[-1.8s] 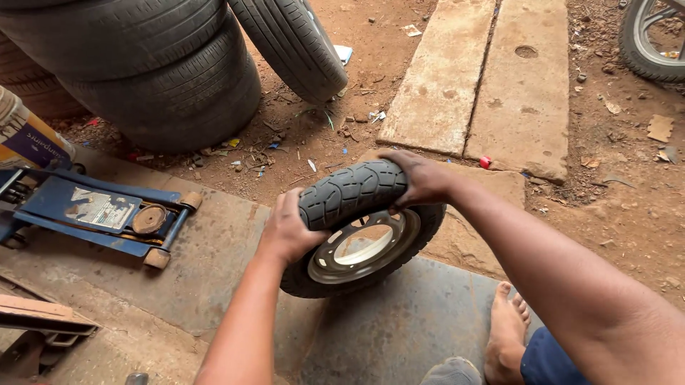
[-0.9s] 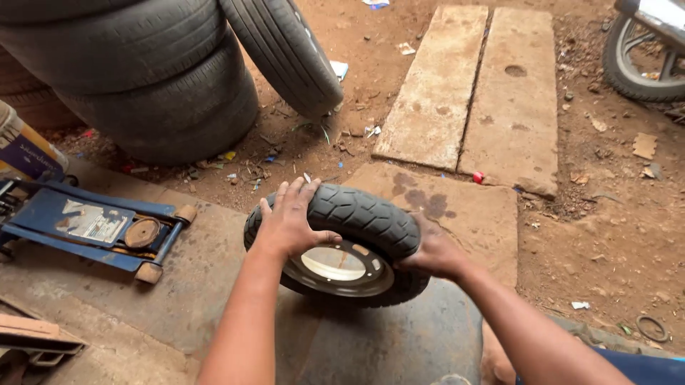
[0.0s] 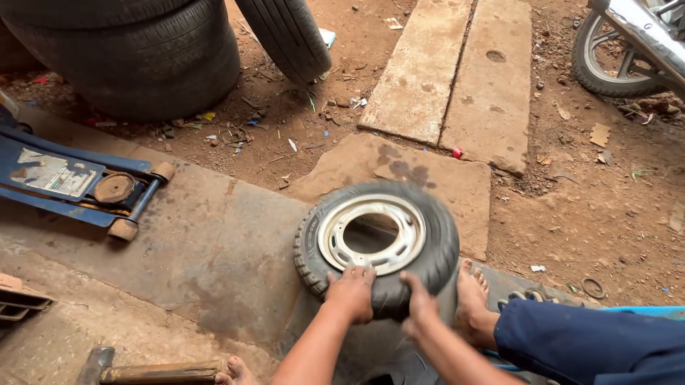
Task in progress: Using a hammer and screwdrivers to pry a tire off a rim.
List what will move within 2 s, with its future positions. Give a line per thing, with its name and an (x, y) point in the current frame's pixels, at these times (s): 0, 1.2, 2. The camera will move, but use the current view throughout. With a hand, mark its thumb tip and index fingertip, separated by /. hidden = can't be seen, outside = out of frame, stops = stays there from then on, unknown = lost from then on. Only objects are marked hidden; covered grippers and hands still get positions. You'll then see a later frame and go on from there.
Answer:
small scooter tire on white rim: (375, 246) (353, 287) (344, 284)
left hand: (365, 314)/(369, 272) (288, 277)/(262, 267) (276, 290)/(252, 296)
right hand: (403, 276)/(399, 286) (316, 300)/(337, 310) (325, 322)/(343, 321)

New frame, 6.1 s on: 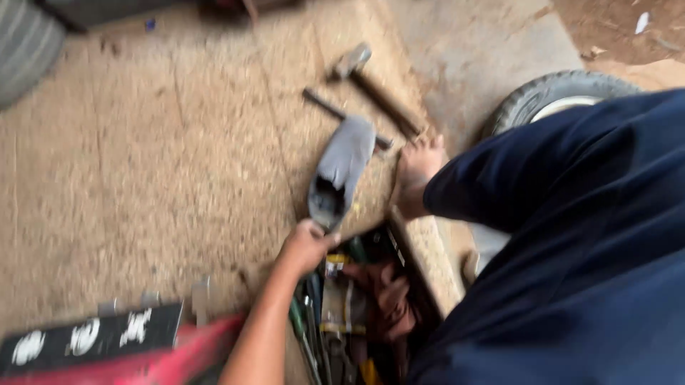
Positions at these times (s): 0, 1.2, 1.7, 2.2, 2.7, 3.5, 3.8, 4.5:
long screwdriver with blue-black handle: (319, 231) (324, 252) (396, 189) (423, 169) (421, 173) (428, 172) (429, 167) (426, 175)
reddish-brown rag: (387, 302) (387, 302) (387, 302) (387, 302) (387, 302) (342, 346) (387, 336) hidden
yellow plastic packet: (340, 297) (340, 297) (340, 297) (340, 297) (340, 297) (340, 297) (340, 297) (418, 312)
left hand: (339, 238)/(319, 239) (323, 232)/(318, 219) (327, 241)/(325, 255) (345, 291)/(345, 275) (354, 285)/(342, 259) (389, 319)/(390, 310) (384, 327)/(382, 325) (422, 325)/(419, 323)
right hand: (632, 52)/(609, 32) (365, 271)/(344, 199) (378, 158)/(384, 154) (413, 119)/(414, 138) (406, 128)/(405, 145) (405, 141)/(417, 153) (407, 138)/(416, 149) (404, 145)/(413, 152)

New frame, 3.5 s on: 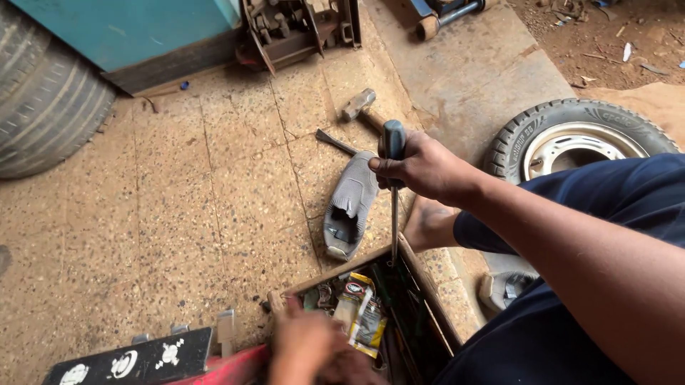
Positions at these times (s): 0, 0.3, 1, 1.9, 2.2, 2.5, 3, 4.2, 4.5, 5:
long screwdriver with blue-black handle: (394, 187) (395, 182) (393, 189) (400, 192) (394, 194) (393, 196) (394, 196) outside outside outside
long screwdriver with dark red handle: hidden hidden (377, 309) (375, 312) (375, 314) (363, 310) (361, 295) (673, 41) (677, 155) (611, 172)
reddish-brown rag: (345, 366) (386, 352) hidden hidden hidden hidden (410, 382) hidden hidden hidden
yellow plastic packet: (362, 315) (362, 315) (418, 329) (406, 334) (406, 334) (406, 334) (406, 334) hidden hidden hidden
left hand: (389, 337)/(390, 328) (385, 345)/(383, 345) (430, 348)/(427, 347) (369, 284)/(367, 288) (377, 283)/(370, 279) (354, 257)/(354, 246) (355, 239)/(354, 237) outside outside outside/(664, 109)
right hand: (371, 163)/(384, 172) (372, 160)/(383, 169) (369, 166)/(380, 172) (375, 165)/(387, 170) (368, 170)/(379, 178) (364, 174)/(378, 179) (366, 175)/(377, 181) outside outside outside

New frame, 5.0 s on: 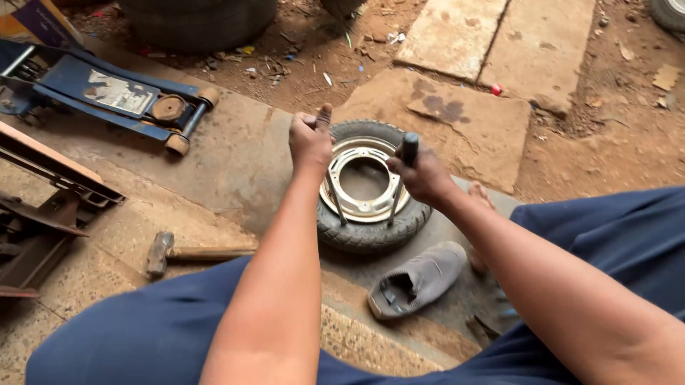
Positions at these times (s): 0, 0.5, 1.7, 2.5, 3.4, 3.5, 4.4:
long screwdriver with blue-black handle: (401, 180) (391, 177) (386, 176) (387, 169) (391, 167) (387, 168) (403, 161)
long screwdriver with dark red handle: (329, 176) (331, 173) (332, 173) (342, 166) (344, 165) (344, 166) (358, 172)
left hand: (331, 106)/(318, 126) (337, 112)/(324, 128) (336, 117)/(321, 125) (359, 116)/(337, 115) (361, 125)/(342, 121) (359, 127)/(340, 122) (375, 134)/(360, 130)
right hand: (388, 168)/(396, 167) (376, 169)/(384, 156) (366, 168)/(369, 151) (373, 167)/(374, 159) (379, 164)/(379, 156) (380, 162)/(373, 156) (392, 160)/(393, 157)

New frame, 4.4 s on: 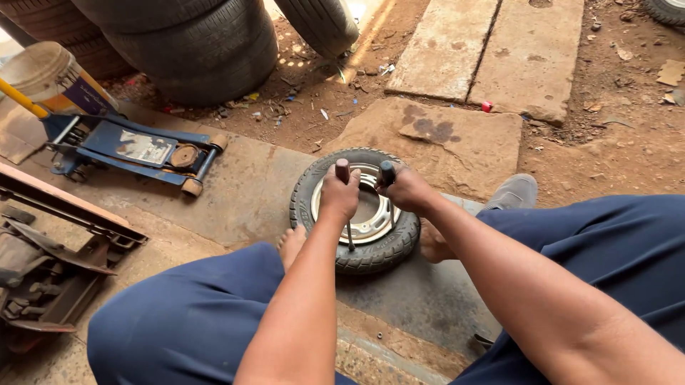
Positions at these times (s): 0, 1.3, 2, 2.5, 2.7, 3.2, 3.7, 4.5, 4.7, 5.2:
long screwdriver with blue-black handle: (390, 192) (415, 219) (409, 253) (417, 282) (420, 282) (421, 282) (418, 277) (379, 223) (379, 223) (385, 223)
long screwdriver with dark red handle: (346, 207) (323, 245) (315, 245) (316, 244) (317, 243) (314, 241) (314, 237) (384, 174) (398, 176) (395, 191)
left hand: (358, 170)/(345, 167) (372, 261)/(367, 243) (365, 267)/(359, 236) (366, 263)/(359, 234) (368, 262)/(360, 233) (359, 264)/(362, 238) (363, 263)/(359, 234) (396, 162)/(386, 155) (392, 138)/(405, 150) (375, 232)/(377, 216)
right hand: (379, 193)/(379, 190) (428, 238)/(426, 226) (424, 293)/(413, 280) (444, 325)/(431, 295) (446, 321)/(434, 293) (448, 325)/(437, 297) (439, 318)/(431, 291) (375, 199)/(407, 163) (386, 185)/(407, 158) (383, 183)/(391, 174)

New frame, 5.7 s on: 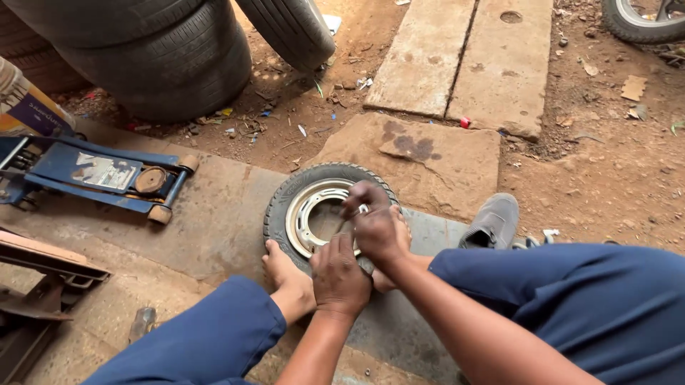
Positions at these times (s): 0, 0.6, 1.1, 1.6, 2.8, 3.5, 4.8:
long screwdriver with blue-black handle: (359, 260) hidden hidden hidden hidden hidden (312, 241)
long screwdriver with dark red handle: (353, 214) (368, 169) (385, 193) (393, 177) (313, 153) (296, 150) (346, 144)
left hand: (356, 259)/(349, 232) (339, 247)/(341, 252) (332, 258)/(334, 258) (338, 258)/(341, 259) (244, 223)/(249, 244) (327, 245)/(324, 250) (310, 221)/(306, 222)
right hand: (347, 203)/(352, 193) (377, 119)/(378, 131) (384, 126)/(384, 141) (398, 104)/(398, 120) (307, 113)/(312, 132) (316, 110)/(313, 128) (352, 109)/(353, 130)

